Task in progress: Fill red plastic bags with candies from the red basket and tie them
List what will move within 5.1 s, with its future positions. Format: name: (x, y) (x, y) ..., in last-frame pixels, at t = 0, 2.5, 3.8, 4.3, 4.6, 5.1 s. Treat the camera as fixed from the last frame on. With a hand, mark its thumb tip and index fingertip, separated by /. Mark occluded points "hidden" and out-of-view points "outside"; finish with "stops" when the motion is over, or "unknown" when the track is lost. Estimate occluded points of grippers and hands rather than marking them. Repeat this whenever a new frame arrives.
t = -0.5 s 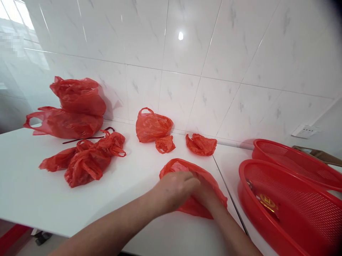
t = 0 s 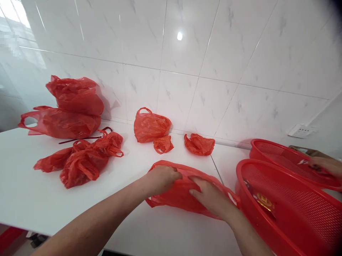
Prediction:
red plastic bag: (186, 189) (188, 179) (185, 178) stops
red and gold wrapped candies: (265, 202) (252, 173) (183, 178) stops
right hand: (194, 191)/(189, 179) (253, 175)/(252, 173) unknown

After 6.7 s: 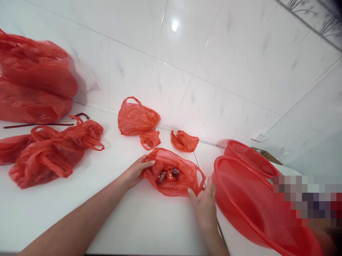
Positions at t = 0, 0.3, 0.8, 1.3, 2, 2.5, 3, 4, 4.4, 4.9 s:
red plastic bag: (172, 174) (183, 157) (175, 169) (169, 165) (169, 174) (168, 182) (165, 189) (164, 188) (165, 186) (166, 184)
left hand: (157, 161)/(159, 157) (166, 136)/(164, 130) (154, 131)/(153, 120) unknown
right hand: (193, 188)/(206, 177) (214, 155)/(212, 157) (223, 163)/(225, 155) (180, 170)/(185, 152) (186, 160)/(182, 159) (183, 161)/(182, 164) (166, 167)/(166, 174) unknown

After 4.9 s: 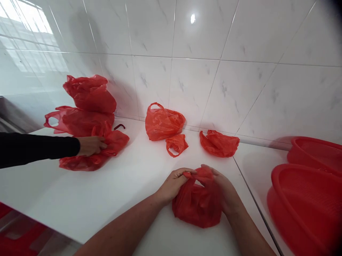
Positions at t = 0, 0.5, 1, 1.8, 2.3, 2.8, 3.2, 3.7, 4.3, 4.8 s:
red plastic bag: (197, 201) (200, 185) (205, 189) (115, 157) stops
red plastic bag: (219, 144) (219, 144) (219, 144) (220, 144) (218, 163) (218, 205) (199, 200) (193, 190) (191, 176) (199, 166)
left hand: (191, 174)/(197, 174) (182, 164)/(187, 172) (203, 209)/(204, 171) (135, 145)/(124, 135) (181, 176)/(188, 170) (191, 189)/(188, 161) (174, 173)/(178, 175) (171, 170)/(174, 170) (168, 169)/(170, 168) (155, 156)/(158, 153)
right hand: (208, 175)/(204, 168) (228, 173)/(223, 169) (215, 169)/(208, 171) (213, 160)/(221, 151) (237, 165)/(236, 165) (213, 171)/(211, 170) (223, 161)/(220, 160) (195, 191)/(194, 187) (195, 190)/(195, 185) (226, 168)/(227, 166)

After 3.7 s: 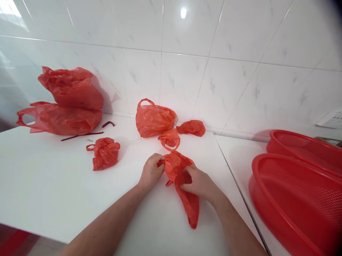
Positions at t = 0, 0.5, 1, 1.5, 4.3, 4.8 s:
red plastic bag: (183, 181) (181, 169) (189, 160) (191, 163) (189, 185) (191, 191)
left hand: (162, 164)/(165, 165) (160, 164)/(162, 163) (146, 152)/(149, 149) (165, 170)/(171, 162) (179, 199)/(175, 187) (187, 190)/(176, 190)
right hand: (185, 183)/(185, 179) (185, 182)/(185, 178) (213, 160)/(214, 158) (214, 161)/(215, 158) (207, 164)/(201, 162) (201, 165)/(201, 171)

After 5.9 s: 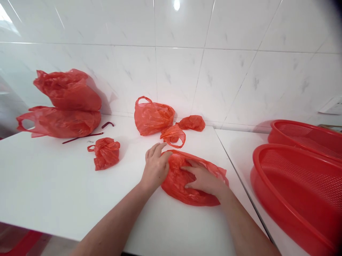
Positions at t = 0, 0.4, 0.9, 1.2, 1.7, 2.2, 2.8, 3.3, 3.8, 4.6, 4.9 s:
red plastic bag: (192, 180) (191, 181) (191, 178) (190, 175) stops
left hand: (163, 161)/(173, 155) (179, 181)/(181, 171) (174, 164)/(178, 161) (170, 163)/(173, 156) (169, 160)/(170, 153) (170, 160)/(172, 156) stops
right hand: (186, 187)/(181, 167) (186, 176)/(183, 169) (202, 154)/(197, 154) (202, 153)/(201, 150) (207, 153)/(202, 149) (204, 154)/(201, 153) stops

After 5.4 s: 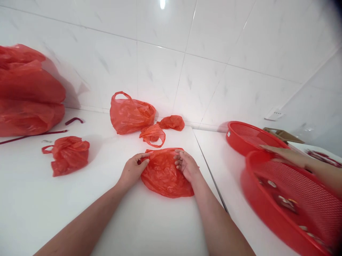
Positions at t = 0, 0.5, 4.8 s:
red plastic bag: (166, 173) (169, 173) (174, 179)
red plastic basket: (297, 203) (252, 170) (264, 203)
right hand: (180, 152)/(177, 151) (208, 170)/(210, 158) unknown

